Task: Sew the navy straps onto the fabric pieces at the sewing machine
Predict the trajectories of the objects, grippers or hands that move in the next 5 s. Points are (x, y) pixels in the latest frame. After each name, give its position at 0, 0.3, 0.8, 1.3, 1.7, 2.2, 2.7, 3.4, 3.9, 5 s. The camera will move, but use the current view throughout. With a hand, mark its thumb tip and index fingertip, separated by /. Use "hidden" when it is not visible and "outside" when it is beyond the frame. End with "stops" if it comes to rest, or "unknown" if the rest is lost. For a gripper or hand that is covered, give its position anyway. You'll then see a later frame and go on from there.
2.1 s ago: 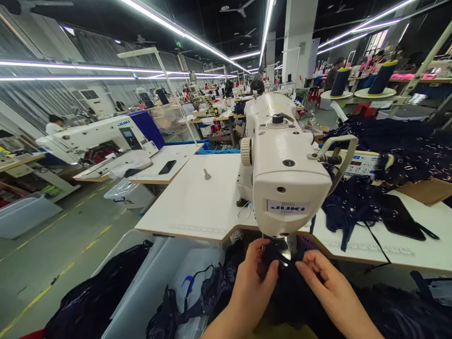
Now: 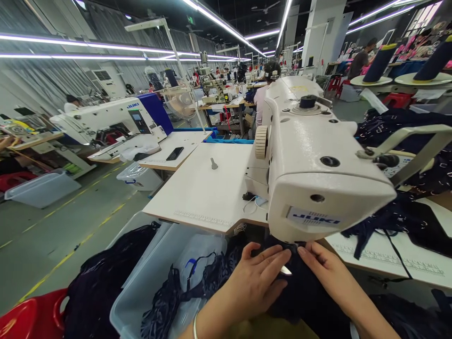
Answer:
left hand: (285, 279)/(290, 255) (286, 277)/(291, 260) (285, 272)/(289, 257) (288, 279)/(293, 263) (284, 275)/(288, 255) (283, 272)/(289, 256) (284, 271)/(289, 255) (283, 270)/(289, 255) (289, 274)/(287, 253) (287, 271)/(288, 253)
right hand: (299, 248)/(309, 263) (302, 259)/(307, 273) (316, 245)/(311, 252) (303, 248)/(304, 247) (297, 245)/(293, 250) (298, 244)/(288, 245) (298, 244)/(292, 252) (298, 244)/(294, 252) (297, 245)/(294, 250) (297, 245)/(291, 251)

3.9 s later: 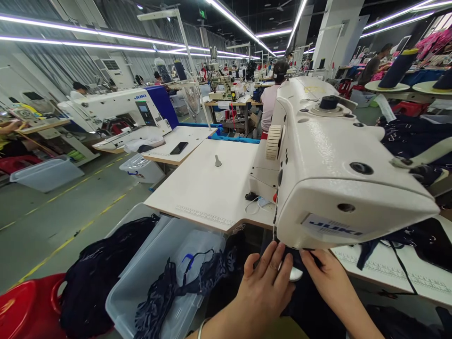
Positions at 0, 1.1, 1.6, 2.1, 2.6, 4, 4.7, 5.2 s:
navy lace bra piece: (305, 299) (304, 300) (304, 298) (299, 294) (298, 297) (295, 294) (302, 289) (303, 286)
left hand: (291, 279)/(291, 258) (290, 277)/(292, 259) (290, 275)/(291, 257) (290, 276)/(286, 256) (292, 274)/(289, 256) (277, 279)/(290, 258) (270, 268)/(289, 254) (273, 271)/(295, 255)
right hand: (301, 250)/(297, 255) (301, 250)/(294, 256) (300, 250)/(293, 257) (300, 250)/(292, 252) (295, 272)/(289, 266) (302, 244)/(302, 249) (308, 238)/(302, 239) (325, 228)/(330, 230)

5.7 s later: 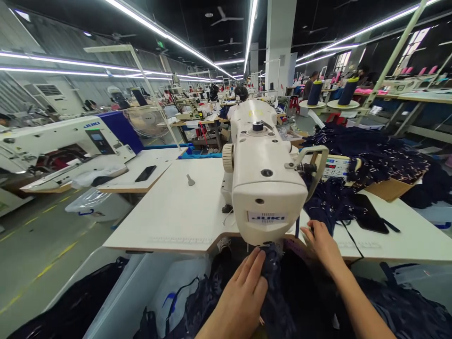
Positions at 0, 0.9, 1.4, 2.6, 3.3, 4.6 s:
navy lace bra piece: (275, 292) (279, 280) (274, 297) (280, 291) (284, 289) (281, 270)
navy strap with metal slider: (311, 224) (346, 232) (300, 237) (282, 249) hidden hidden
left hand: (257, 290)/(265, 282) (283, 283)/(274, 257) (262, 283)/(271, 274) (265, 288)/(275, 273) (276, 280)/(273, 260) (272, 270)/(268, 257)
right hand: (304, 228)/(308, 226) (346, 237)/(344, 238) (295, 240)/(283, 243) (273, 247)/(275, 248) unknown

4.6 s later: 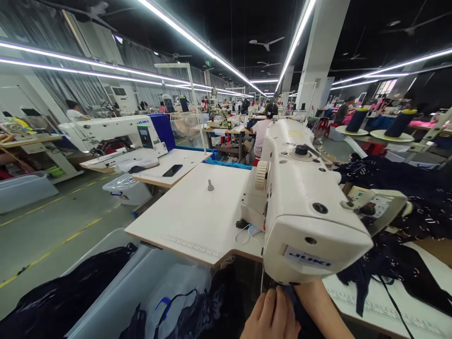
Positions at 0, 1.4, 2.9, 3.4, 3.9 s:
navy lace bra piece: (302, 318) outside (186, 328) outside outside
left hand: (292, 314)/(287, 295) (301, 320)/(292, 295) (179, 303)/(174, 302) unknown
right hand: (280, 253)/(279, 240) (289, 264)/(279, 252) unknown

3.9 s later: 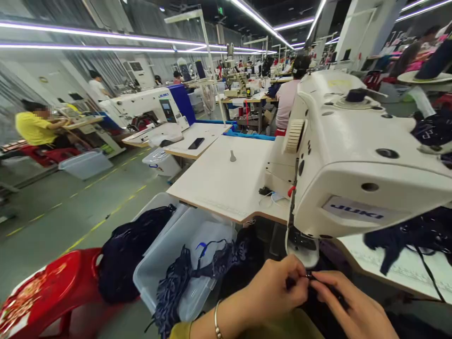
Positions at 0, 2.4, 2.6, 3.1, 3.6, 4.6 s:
navy lace bra piece: (311, 309) (310, 314) (322, 312) (328, 316) (321, 312) (313, 288)
navy strap with metal slider: (309, 276) (327, 273) (337, 268) (364, 297) (347, 279) (314, 246)
left hand: (301, 283)/(304, 282) (317, 295)/(309, 279) (319, 287)/(314, 280) (318, 293)/(320, 295) (318, 289)/(307, 287) (302, 279)/(310, 265)
right hand: (314, 288)/(310, 284) (326, 286)/(321, 282) (334, 280)/(329, 278) (334, 297)/(341, 306) (324, 284)/(328, 281) (309, 250)/(314, 248)

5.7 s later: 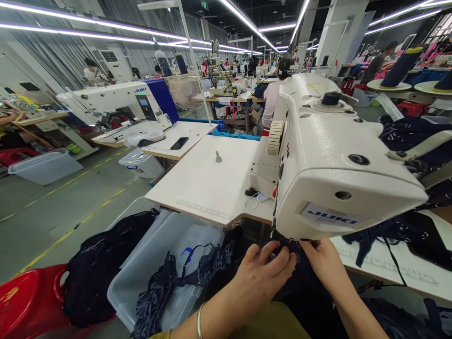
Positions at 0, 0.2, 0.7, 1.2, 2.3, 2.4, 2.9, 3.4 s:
navy lace bra piece: (300, 287) (302, 286) (300, 301) (300, 306) (299, 291) (300, 289) (304, 283) (306, 283)
navy strap with metal slider: (300, 242) (300, 244) (313, 259) (323, 274) (300, 247) (300, 246) hidden hidden
left hand: (283, 271)/(294, 259) (282, 273)/(297, 264) (303, 276)/(297, 270) (296, 275)/(299, 271) (286, 282)/(297, 272) (283, 277)/(295, 269) (295, 270)/(294, 253) (295, 268)/(292, 247)
right hand: (297, 235)/(296, 236) (299, 243)/(300, 248) (304, 272)/(303, 275) (303, 281)/(303, 284) (293, 251)/(298, 252) (293, 248)/(297, 246) (298, 230)/(291, 224) (295, 224)/(290, 229)

